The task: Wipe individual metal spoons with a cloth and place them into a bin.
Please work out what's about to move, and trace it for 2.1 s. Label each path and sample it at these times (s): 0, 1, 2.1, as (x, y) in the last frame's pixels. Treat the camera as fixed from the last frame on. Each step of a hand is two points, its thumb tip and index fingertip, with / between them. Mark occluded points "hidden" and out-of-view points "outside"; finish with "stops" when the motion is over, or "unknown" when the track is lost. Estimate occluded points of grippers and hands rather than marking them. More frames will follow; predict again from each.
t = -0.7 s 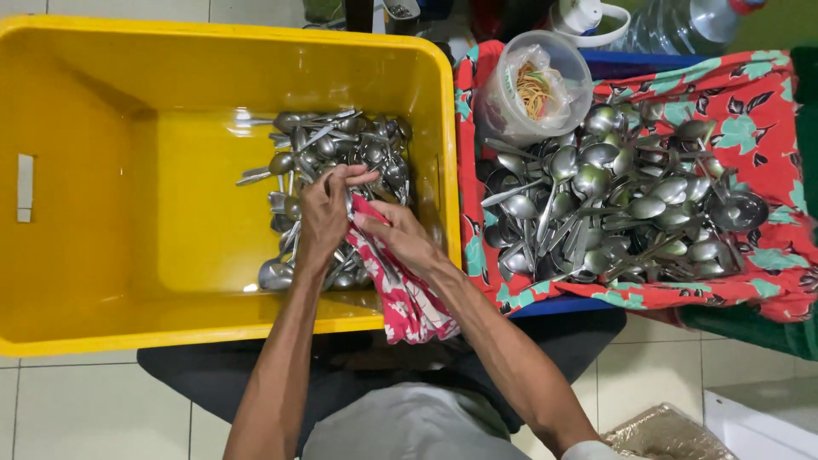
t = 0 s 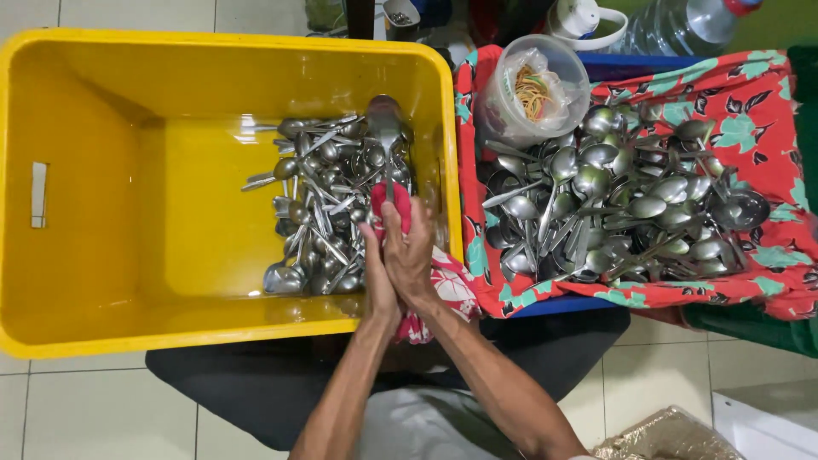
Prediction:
red and white floral cloth: (428, 275) (411, 287) (413, 293)
metal spoon: (387, 169) (327, 198) (373, 269)
left hand: (356, 223)/(389, 214) (321, 193)/(348, 173) (365, 262)/(379, 267)
right hand: (384, 203)/(382, 215) (355, 231)/(352, 218) (367, 226)/(373, 229)

